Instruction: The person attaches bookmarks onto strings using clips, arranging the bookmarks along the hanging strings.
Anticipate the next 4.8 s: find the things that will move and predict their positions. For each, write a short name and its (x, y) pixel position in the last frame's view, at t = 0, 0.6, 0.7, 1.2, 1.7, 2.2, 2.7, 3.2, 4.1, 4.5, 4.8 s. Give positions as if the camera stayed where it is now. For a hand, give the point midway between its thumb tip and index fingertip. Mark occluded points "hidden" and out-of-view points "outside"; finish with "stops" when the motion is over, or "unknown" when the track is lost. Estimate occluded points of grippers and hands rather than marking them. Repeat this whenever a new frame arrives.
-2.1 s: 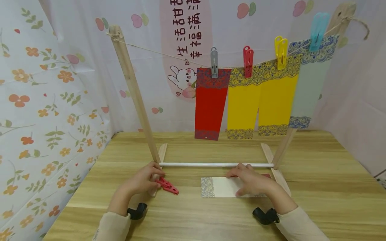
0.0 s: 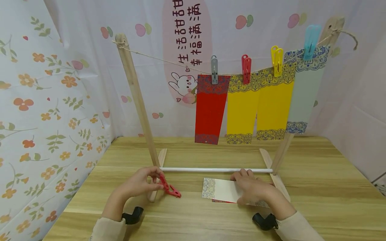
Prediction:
cream bookmark with patterned ends: (233, 191) (233, 190) (233, 189) (230, 186) (226, 184) (217, 181) (208, 172) (201, 158) (195, 131) (196, 122) (195, 117)
red plastic clip: (163, 182) (164, 177) (164, 178) (166, 180) (162, 173) (161, 164) (158, 144) (154, 117) (155, 87) (154, 72) (160, 66)
left hand: (165, 184) (165, 179) (165, 179) (166, 179) (163, 173) (163, 164) (158, 145) (154, 117) (155, 87) (153, 70) (158, 64)
right hand: (237, 194) (234, 186) (234, 183) (233, 178) (230, 177) (225, 175) (218, 167) (213, 155) (209, 131) (211, 122) (209, 119)

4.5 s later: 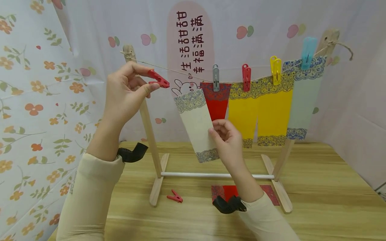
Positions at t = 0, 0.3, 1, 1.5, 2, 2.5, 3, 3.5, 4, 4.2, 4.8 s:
cream bookmark with patterned ends: (198, 127) (197, 122) (197, 115) (195, 113) (194, 112) (193, 114) (191, 115) (185, 114) stops
red plastic clip: (159, 79) (164, 74) (174, 64) (178, 68) (180, 72) (182, 76) (184, 76) stops
left hand: (158, 78) (163, 72) (173, 59) (178, 62) (181, 64) (184, 69) (185, 69) (182, 68) (170, 86) (166, 103) (163, 146)
right hand: (212, 127) (211, 124) (210, 116) (209, 115) (208, 114) (207, 115) (203, 118) (208, 132) (220, 157) (226, 164) (233, 181)

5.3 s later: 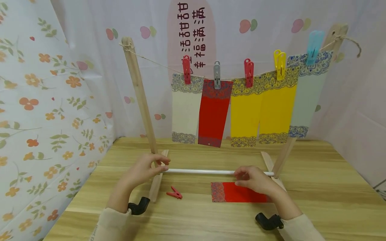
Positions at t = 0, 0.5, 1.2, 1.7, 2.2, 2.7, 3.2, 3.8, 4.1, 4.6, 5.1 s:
red bookmark with patterned ends: (243, 193) (243, 193) (244, 196) (244, 196) (244, 197) (243, 199) (242, 198) (239, 196) (237, 194) (232, 193) (223, 194)
red plastic clip: (175, 193) (175, 193) (175, 193) (176, 195) (175, 195) (177, 193) (176, 189) (175, 180) (175, 179) (173, 179) (169, 171)
left hand: (171, 167) (170, 180) (172, 193) (170, 196) (171, 197) (172, 194) (175, 189) (173, 183) (173, 182) (174, 180) (171, 172)
right hand: (236, 182) (237, 185) (240, 197) (243, 198) (244, 199) (244, 200) (243, 200) (237, 190) (235, 187) (231, 186) (223, 188)

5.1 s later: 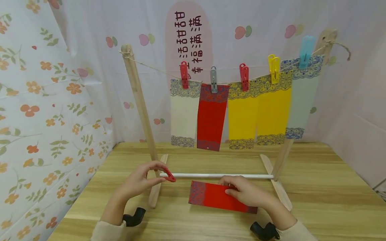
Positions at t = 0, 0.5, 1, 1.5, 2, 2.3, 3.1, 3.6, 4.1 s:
red bookmark with patterned ends: (222, 197) (204, 189) (192, 176) (186, 159) (182, 143) (178, 137) (164, 121) (162, 113) (161, 108)
red plastic clip: (168, 175) (154, 160) (153, 133) (147, 114) (139, 94) (136, 82) (134, 63) (141, 61) (142, 61)
left hand: (170, 176) (154, 161) (150, 133) (145, 114) (137, 92) (133, 78) (131, 60) (138, 58) (141, 55)
right hand: (223, 191) (210, 185) (200, 174) (195, 157) (192, 143) (188, 137) (175, 121) (171, 112) (172, 106)

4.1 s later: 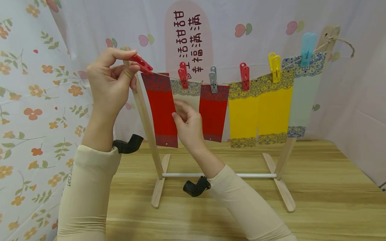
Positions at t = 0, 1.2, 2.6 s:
red bookmark with patterned ends: (162, 110) (159, 113) (152, 109)
red plastic clip: (142, 64) (142, 73) (149, 68)
left hand: (140, 58) (141, 66) (137, 70)
right hand: (173, 107) (172, 111) (183, 134)

